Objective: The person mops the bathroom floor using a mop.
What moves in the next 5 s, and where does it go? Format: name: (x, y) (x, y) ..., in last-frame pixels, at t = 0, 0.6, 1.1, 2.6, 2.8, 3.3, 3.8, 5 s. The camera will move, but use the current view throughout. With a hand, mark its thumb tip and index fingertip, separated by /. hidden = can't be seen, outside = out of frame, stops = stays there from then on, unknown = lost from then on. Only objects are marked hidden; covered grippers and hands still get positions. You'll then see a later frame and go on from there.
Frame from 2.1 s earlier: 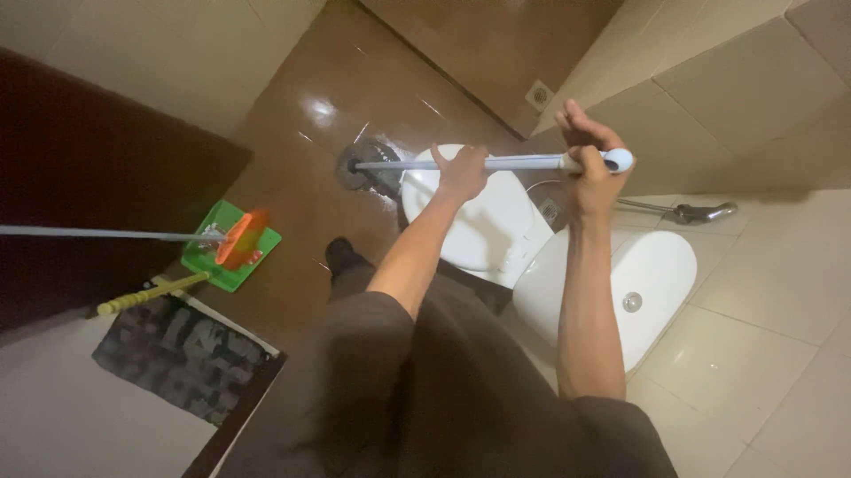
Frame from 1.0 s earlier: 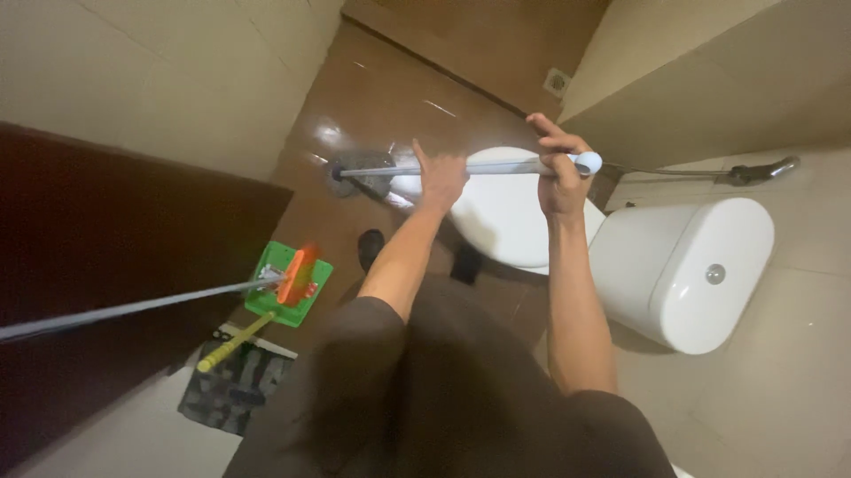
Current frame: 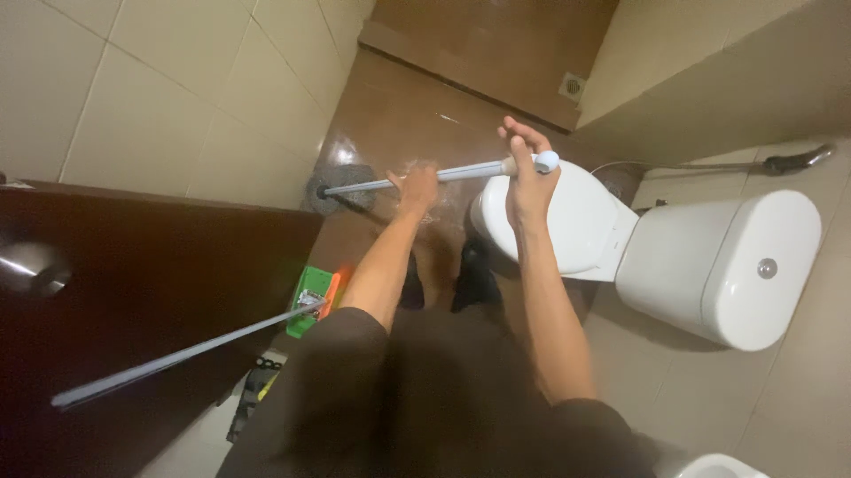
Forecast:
mop with pale blue handle and grey head: (388, 183) (428, 152) (484, 131) (431, 141) (432, 142) (432, 146) (437, 150) (454, 145)
left hand: (428, 178)/(435, 176) (477, 162)/(480, 149) (533, 132)/(532, 119) (483, 126)/(477, 115) (482, 127)/(474, 117) (479, 141)/(473, 128) (486, 143)/(482, 131) (501, 123)/(494, 113)
right hand: (517, 139)/(515, 127) (561, 107)/(556, 79) (649, 59)/(643, 29) (562, 52)/(554, 30) (559, 52)/(552, 25) (550, 43)/(548, 33) (566, 67)/(557, 44) (577, 32)/(566, 0)

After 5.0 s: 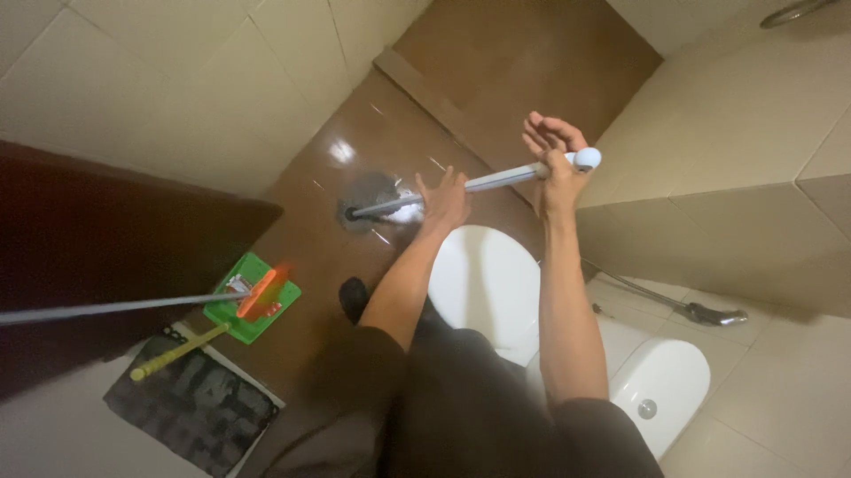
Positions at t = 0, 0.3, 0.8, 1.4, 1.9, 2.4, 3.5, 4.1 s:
mop with pale blue handle and grey head: (418, 199) (408, 198) (389, 199) (381, 202) (395, 206) (419, 206) (362, 249) (355, 283)
left hand: (467, 196)/(464, 184) (456, 198)/(455, 186) (439, 202)/(435, 188) (430, 209)/(427, 194) (445, 217)/(444, 196) (470, 212)/(469, 195) (412, 230)/(409, 208) (412, 255)/(397, 227)
right hand: (549, 151)/(548, 122) (542, 156)/(544, 128) (520, 154)/(521, 131) (507, 172)/(507, 149) (525, 176)/(521, 158) (549, 170)/(544, 152) (447, 190)/(431, 178) (438, 213)/(423, 204)

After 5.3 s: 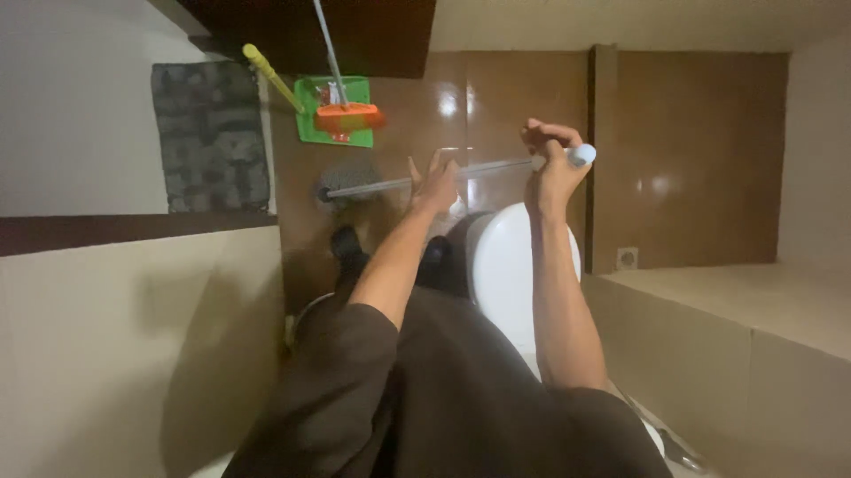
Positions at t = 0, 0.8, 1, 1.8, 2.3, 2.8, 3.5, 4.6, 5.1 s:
mop with pale blue handle and grey head: (404, 183) (340, 165) (320, 160) (346, 149) (405, 136) (411, 125) (364, 139) (378, 141) (415, 126)
left hand: (449, 188)/(452, 165) (391, 159)/(393, 136) (378, 155)/(382, 127) (402, 149)/(404, 131) (464, 137)/(459, 123) (448, 146)/(456, 134) (413, 152)/(422, 132) (420, 155)/(431, 142) (475, 147)/(464, 125)
right hand: (545, 140)/(544, 130) (444, 98)/(441, 67) (419, 90)/(413, 39) (434, 95)/(422, 71) (509, 77)/(498, 51) (518, 67)/(508, 60) (491, 87)/(485, 86) (501, 106)/(493, 101) (544, 76)/(538, 69)

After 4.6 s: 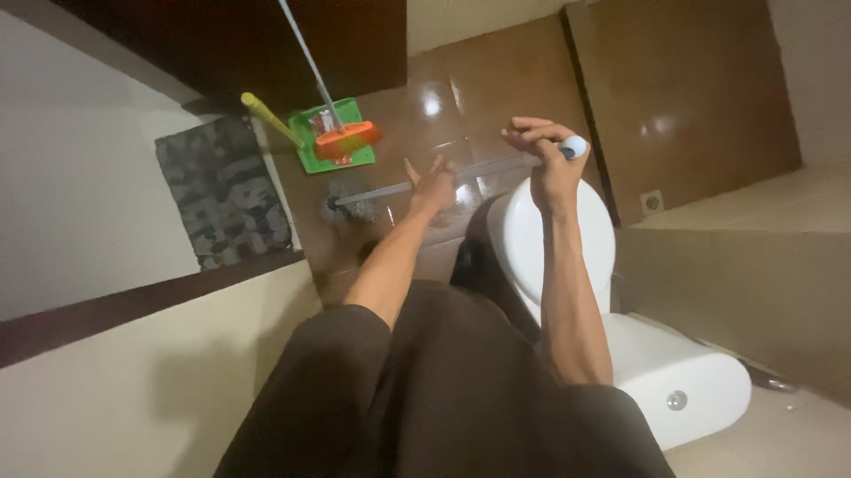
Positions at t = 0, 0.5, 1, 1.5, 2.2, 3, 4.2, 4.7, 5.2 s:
mop with pale blue handle and grey head: (406, 187) (442, 168) (452, 168) (435, 180) (412, 192) (428, 189) (496, 148) (461, 120) (426, 101)
left hand: (445, 184)/(452, 167) (501, 169)/(485, 147) (491, 162)/(499, 122) (485, 174)/(480, 142) (460, 185)/(451, 165) (475, 192)/(465, 165) (531, 156)/(534, 127) (506, 151)/(507, 115) (472, 149)/(473, 104)
right hand: (534, 142)/(526, 140) (578, 107)/(571, 104) (591, 110)/(592, 68) (568, 128)/(569, 91) (537, 142)/(537, 104) (561, 160)/(552, 121) (644, 148)/(649, 108) (584, 140)/(593, 106) (530, 132)/(549, 101)

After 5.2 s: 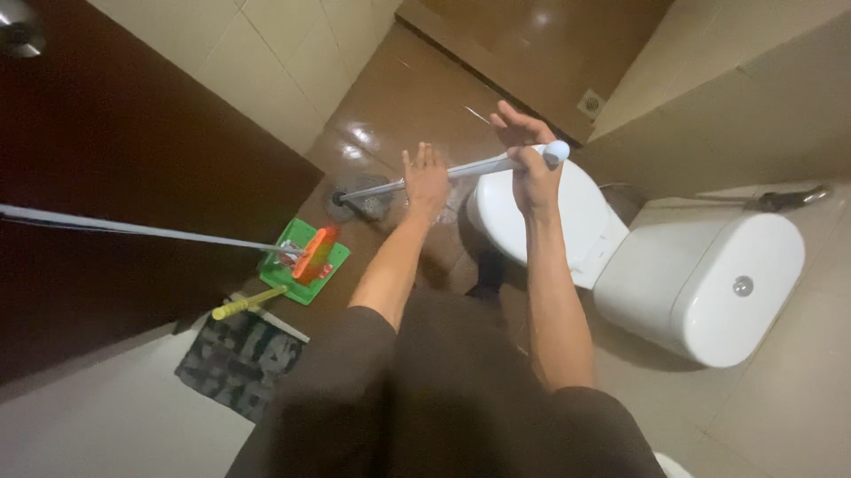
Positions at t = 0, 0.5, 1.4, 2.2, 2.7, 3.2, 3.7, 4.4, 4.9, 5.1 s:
mop with pale blue handle and grey head: (402, 185) (404, 193) (474, 168) (497, 170) (462, 179) (404, 164) (396, 152) (437, 130) (493, 114) (510, 109)
left hand: (461, 183)/(433, 148) (449, 186)/(440, 153) (522, 161)/(506, 132) (540, 166)/(548, 134) (506, 185)/(519, 150) (453, 180)/(464, 143) (443, 163)/(445, 125) (474, 144)/(476, 105) (531, 124)/(535, 84) (529, 112)/(554, 76)
right hand: (514, 154)/(511, 120) (525, 148)/(533, 130) (626, 121)/(638, 76) (654, 124)/(669, 86) (613, 155)/(628, 120) (538, 157)/(548, 122) (521, 130)/(526, 92) (572, 99)/(566, 62) (657, 77)/(653, 41) (676, 74)/(672, 39)

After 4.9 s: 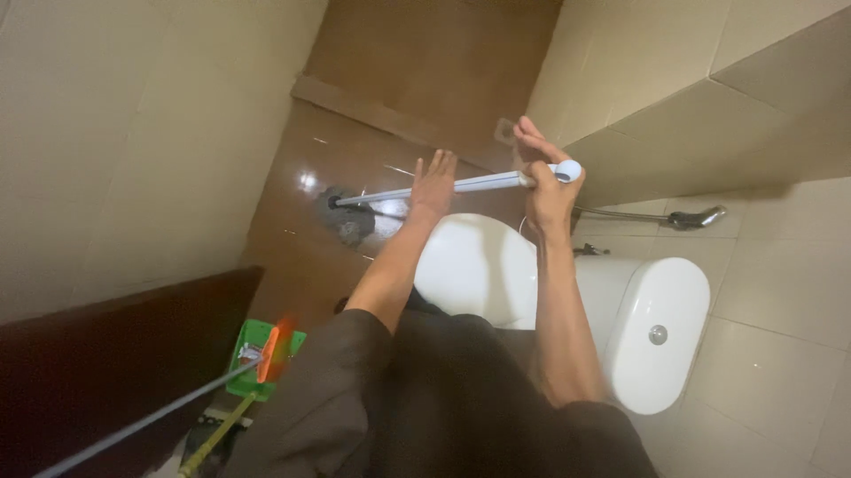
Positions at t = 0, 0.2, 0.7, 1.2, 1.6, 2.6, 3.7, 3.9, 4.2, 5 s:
mop with pale blue handle and grey head: (404, 194) (420, 189) (411, 188) (360, 194) (321, 201) (318, 204) (452, 200) (462, 201) (463, 205) (375, 191)
left hand: (453, 192)/(452, 156) (449, 183)/(468, 149) (459, 196)/(459, 157) (413, 198)/(404, 160) (382, 199)/(367, 162) (374, 205)/(374, 165) (487, 208)/(500, 167) (500, 207)/(510, 169) (501, 219)/(515, 180) (424, 203)/(432, 166)
right hand: (532, 170)/(522, 139) (548, 166)/(539, 137) (534, 171)/(531, 154) (470, 181)/(462, 166) (422, 177)/(410, 148) (407, 179)/(400, 132) (582, 195)/(587, 167) (616, 194)/(617, 180) (602, 214)/(616, 190) (491, 183)/(500, 151)

